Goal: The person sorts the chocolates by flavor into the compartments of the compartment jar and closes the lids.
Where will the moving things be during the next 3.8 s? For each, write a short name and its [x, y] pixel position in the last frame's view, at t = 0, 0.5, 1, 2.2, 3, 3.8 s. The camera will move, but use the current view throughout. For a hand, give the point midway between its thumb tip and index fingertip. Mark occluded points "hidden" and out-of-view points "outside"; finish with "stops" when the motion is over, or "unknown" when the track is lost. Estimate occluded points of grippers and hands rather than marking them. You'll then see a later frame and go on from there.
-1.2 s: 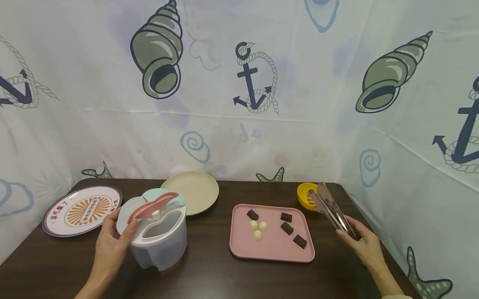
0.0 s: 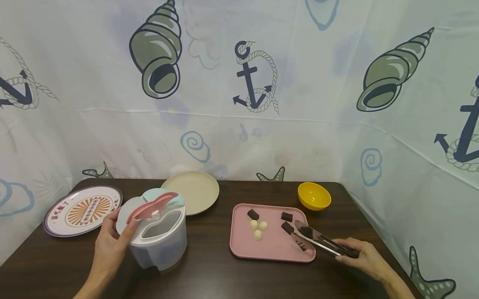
metal tongs: [320, 241] [317, 242] [317, 243] [206, 209] [179, 219] [289, 211]
right hand: [327, 249] [324, 250] [325, 250] [221, 215] [194, 220] [292, 219]

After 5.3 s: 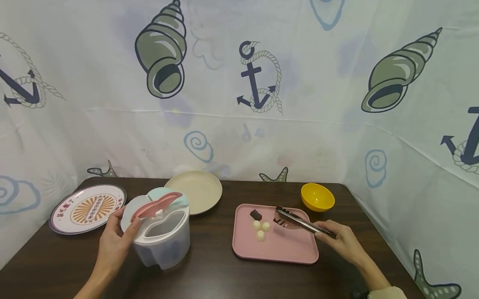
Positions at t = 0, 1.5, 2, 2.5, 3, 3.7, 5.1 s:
metal tongs: [301, 223] [188, 215] [252, 200] [305, 216] [307, 221] [305, 221] [186, 215]
right hand: [307, 229] [203, 217] [258, 209] [309, 224] [312, 227] [311, 228] [201, 217]

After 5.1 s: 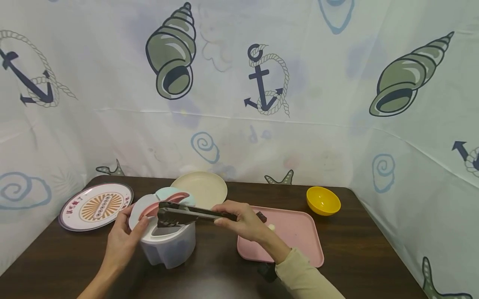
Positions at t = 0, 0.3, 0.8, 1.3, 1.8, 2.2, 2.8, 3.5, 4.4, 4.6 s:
metal tongs: [192, 214] [195, 213] [220, 202] [277, 209] [275, 215] [275, 215] [277, 215] [219, 205] [190, 218] [201, 212]
right hand: [208, 217] [209, 217] [230, 212] [279, 216] [280, 221] [280, 223] [282, 222] [233, 214] [204, 222] [215, 219]

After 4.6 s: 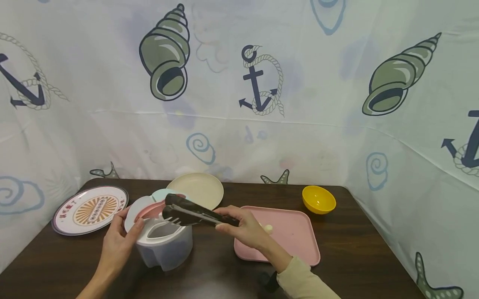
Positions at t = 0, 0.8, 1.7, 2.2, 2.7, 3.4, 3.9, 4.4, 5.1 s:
metal tongs: [197, 213] [353, 207] [351, 227] [353, 239] stops
right hand: [211, 220] [346, 219] [347, 231] [250, 195] [177, 197] [179, 207] [181, 207] [173, 219] [173, 219]

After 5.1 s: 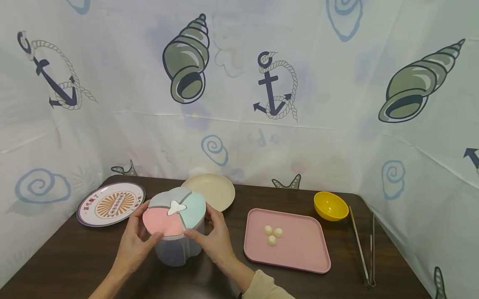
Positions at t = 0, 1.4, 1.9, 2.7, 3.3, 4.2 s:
right hand: [188, 214] [187, 218] [186, 217] [185, 219] [216, 207] [365, 233]

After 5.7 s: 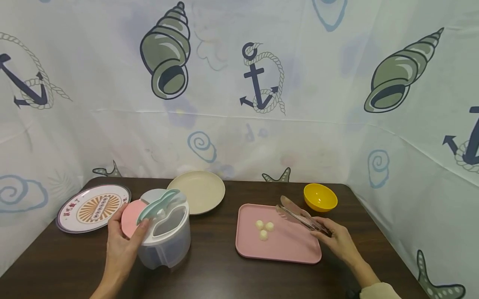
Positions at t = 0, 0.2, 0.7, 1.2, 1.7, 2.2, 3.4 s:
metal tongs: [302, 216] [299, 221] [292, 227] [290, 228] [280, 214] [215, 209] [192, 216]
white chocolate ball: [269, 226] [269, 226] [269, 226] [268, 226] [260, 211] [183, 209] [159, 219]
right hand: [306, 225] [304, 229] [297, 235] [296, 235] [285, 222] [225, 218] [205, 220]

